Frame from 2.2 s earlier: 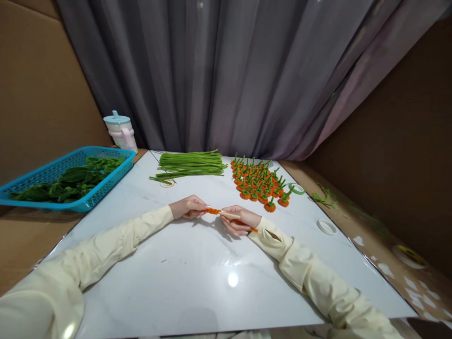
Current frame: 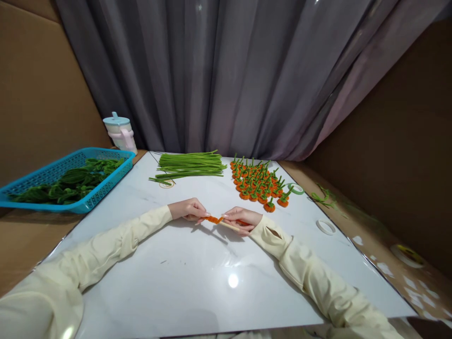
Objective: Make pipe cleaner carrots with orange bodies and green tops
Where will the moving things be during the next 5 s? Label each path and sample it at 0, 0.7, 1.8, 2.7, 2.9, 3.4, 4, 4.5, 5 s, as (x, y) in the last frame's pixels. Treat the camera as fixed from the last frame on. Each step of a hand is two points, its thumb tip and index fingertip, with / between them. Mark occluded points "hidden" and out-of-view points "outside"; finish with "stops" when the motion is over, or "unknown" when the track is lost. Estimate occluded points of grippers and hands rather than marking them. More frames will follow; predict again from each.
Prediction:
orange pipe cleaner: (213, 219) (219, 200) (211, 210) (215, 209) (218, 203) (215, 196) (209, 217) (211, 217) (216, 203)
wooden stick: (220, 222) (221, 200) (217, 211) (222, 209) (223, 203) (218, 196) (212, 219) (216, 220) (219, 203)
left hand: (211, 215)/(199, 223) (216, 202)/(207, 211) (211, 206)/(199, 213) (210, 206)/(200, 215) (213, 201)/(205, 212) (210, 200)/(208, 209) (204, 214)/(194, 219) (206, 214)/(195, 220) (210, 199)/(200, 209)
right hand: (223, 216)/(231, 226) (220, 201)/(222, 214) (222, 208)/(225, 219) (224, 211)/(230, 219) (224, 206)/(228, 213) (222, 199)/(220, 207) (220, 215)/(226, 226) (222, 214)/(229, 223) (222, 205)/(225, 212)

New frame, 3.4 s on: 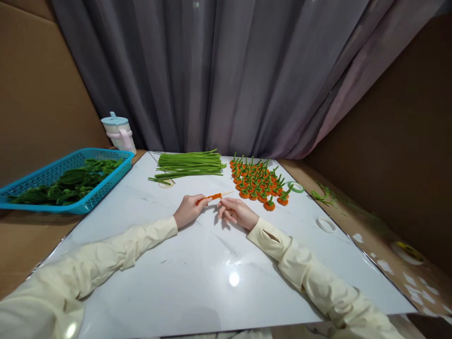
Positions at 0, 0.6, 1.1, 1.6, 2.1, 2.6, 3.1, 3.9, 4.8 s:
orange pipe cleaner: (215, 196) (209, 216) (211, 217) (216, 202) (217, 198) (210, 213) (209, 217) (209, 207) (218, 201)
wooden stick: (218, 196) (212, 218) (216, 219) (219, 202) (219, 198) (213, 213) (211, 217) (214, 209) (217, 202)
left hand: (210, 200)/(208, 208) (205, 214)/(194, 219) (206, 214)/(195, 220) (210, 199)/(200, 209) (213, 200)/(205, 208) (209, 209)/(197, 215) (204, 213)/(193, 216) (205, 203)/(194, 210) (211, 204)/(206, 212)
right hand: (222, 199)/(220, 207) (220, 215)/(227, 225) (222, 213)/(230, 222) (222, 204)/(225, 211) (220, 203)/(219, 213) (224, 224)/(222, 223) (218, 218)/(224, 226) (218, 208)/(217, 219) (222, 202)/(220, 208)

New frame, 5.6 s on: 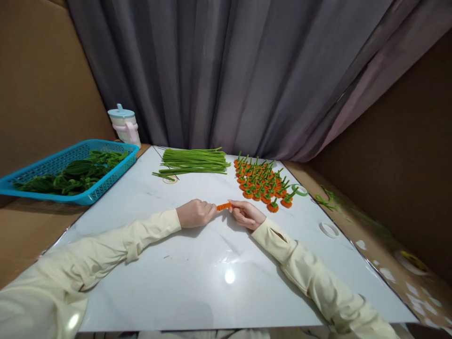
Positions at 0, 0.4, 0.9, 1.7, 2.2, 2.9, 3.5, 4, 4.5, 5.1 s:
orange pipe cleaner: (223, 206) (223, 208) (224, 205) (229, 210) (226, 216) (226, 194) (228, 190) (227, 200) (228, 195) (228, 197)
wooden stick: (222, 206) (222, 208) (223, 206) (229, 210) (226, 216) (226, 197) (228, 192) (228, 193) (229, 190) (230, 189)
left hand: (217, 212)/(209, 213) (216, 213)/(208, 212) (216, 210)/(209, 212) (221, 207)/(211, 219) (217, 217)/(212, 216) (236, 179)/(230, 185) (238, 176)/(234, 184) (238, 188)/(232, 200) (239, 183)/(233, 195) (239, 184)/(236, 195)
right hand: (229, 201)/(231, 212) (230, 203)/(234, 212) (232, 198)/(231, 215) (239, 213)/(236, 199) (236, 219)/(235, 199) (226, 207)/(227, 200) (226, 195)/(227, 192) (227, 197)/(229, 193) (228, 193)/(224, 196) (229, 194)/(227, 196)

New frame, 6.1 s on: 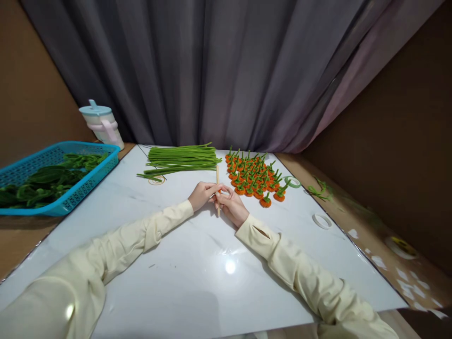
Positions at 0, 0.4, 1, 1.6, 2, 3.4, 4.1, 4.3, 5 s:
orange pipe cleaner: (217, 195) (216, 190) (218, 186) (218, 189) (218, 186) (211, 200) (212, 215) (209, 213) (211, 209)
wooden stick: (218, 191) (216, 188) (218, 187) (218, 188) (218, 187) (208, 201) (231, 215) (252, 218) (248, 204)
left hand: (225, 185)/(226, 194) (221, 183)/(222, 196) (219, 179)/(225, 185) (221, 182)/(226, 189) (219, 180)/(224, 187) (225, 189)/(212, 202) (227, 214)/(212, 216) (226, 212)/(211, 215) (225, 211)/(220, 218)
right hand: (216, 194)/(220, 188) (214, 191)/(218, 188) (215, 186)/(213, 192) (217, 186)/(214, 193) (217, 185)/(214, 191) (221, 182)/(217, 184) (247, 207)/(245, 205) (269, 206)/(264, 205) (258, 212)/(256, 207)

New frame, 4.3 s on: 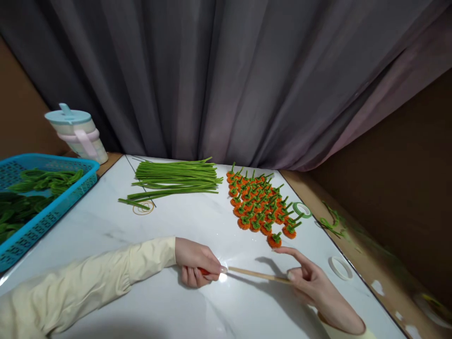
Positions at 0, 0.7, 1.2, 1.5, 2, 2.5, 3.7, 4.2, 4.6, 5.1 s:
orange pipe cleaner: (206, 272) (209, 266) (207, 266) (206, 266) (206, 265) (207, 265) (205, 255) (207, 249) (209, 251) (211, 259)
wooden stick: (260, 275) (253, 246) (215, 219) stops
green pipe cleaner: hidden hidden hidden (167, 191) (164, 184) (163, 180) hidden (279, 250) (265, 251) (250, 264)
left hand: (229, 271)/(208, 274) (227, 271)/(219, 281) (225, 279)/(218, 287) (223, 277)/(217, 287) (219, 274)/(218, 284) (222, 275)/(220, 281) (227, 236)/(211, 260) (227, 236)/(215, 254) (228, 239)/(215, 257) (230, 249)/(216, 269)
right hand: (285, 267)/(274, 252) (266, 262)/(262, 251) (185, 200)/(184, 197) (163, 194)/(160, 193) (165, 182)/(161, 183) (160, 176)/(162, 177) unknown

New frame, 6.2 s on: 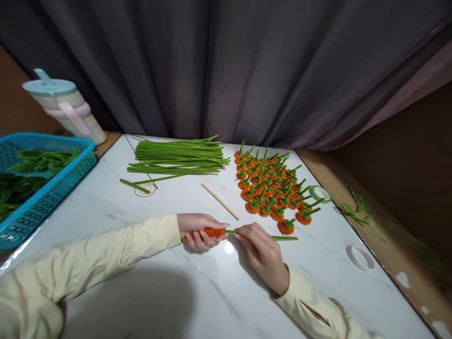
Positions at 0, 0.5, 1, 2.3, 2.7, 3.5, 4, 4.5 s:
orange pipe cleaner: (212, 233) (210, 236) (210, 234) (209, 224) (204, 220) (196, 207) (202, 208) (208, 207)
green pipe cleaner: (239, 234) (236, 234) (236, 233) (237, 227) (229, 239) (223, 223) (223, 227) (229, 226)
left hand: (229, 225)/(219, 238) (233, 216)/(226, 241) (232, 226)/(222, 234) (230, 217)/(219, 229) (227, 209)/(208, 222) (210, 195)/(195, 208) (213, 195)/(206, 205) (220, 195)/(210, 202)
right hand: (241, 236)/(234, 235) (241, 239)/(231, 238) (244, 236)/(235, 232) (278, 246)/(245, 239) (227, 268)/(220, 271) (218, 249)/(214, 251) (213, 252)/(216, 257) (221, 251)/(221, 254)

